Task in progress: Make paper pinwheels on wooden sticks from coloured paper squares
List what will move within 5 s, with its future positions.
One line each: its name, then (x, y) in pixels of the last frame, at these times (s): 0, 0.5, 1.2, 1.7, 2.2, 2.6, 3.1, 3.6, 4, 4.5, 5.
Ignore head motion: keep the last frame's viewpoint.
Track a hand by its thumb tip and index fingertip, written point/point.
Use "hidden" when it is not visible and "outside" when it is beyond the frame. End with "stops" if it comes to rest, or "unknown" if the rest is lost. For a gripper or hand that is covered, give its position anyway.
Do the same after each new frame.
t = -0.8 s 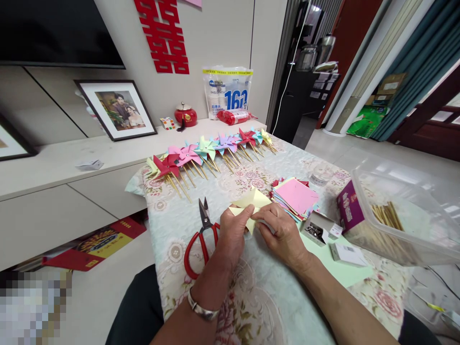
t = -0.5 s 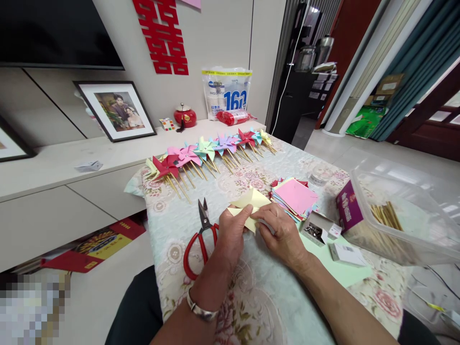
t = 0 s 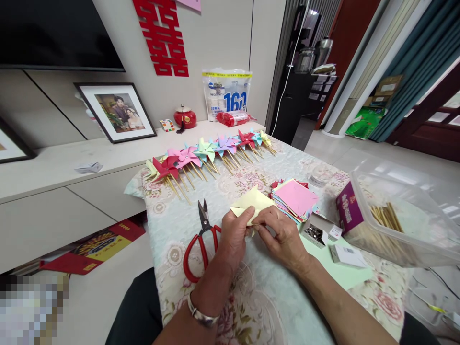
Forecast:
pale yellow paper square: (253, 204) (256, 204) (259, 207) (258, 206) (259, 210) (263, 219) (264, 221) (266, 216) (261, 215) (251, 210) (251, 208)
left hand: (259, 208)/(255, 206) (258, 209)/(259, 208) (262, 212)/(262, 213) (265, 215)/(264, 216) (261, 212)/(260, 211) (266, 221)/(267, 220) (266, 225)/(268, 223) (272, 219)/(270, 210) (265, 219)/(265, 211) (254, 210)/(253, 209) (256, 213)/(255, 210)
right hand: (259, 224)/(252, 229) (259, 221)/(261, 226) (262, 220)/(267, 226) (263, 222)/(268, 227) (279, 205)/(280, 209) (270, 215)/(268, 194) (267, 227)/(265, 198) (267, 218)/(271, 192) (267, 217)/(270, 194) (269, 215)/(263, 207) (260, 225)/(255, 226)

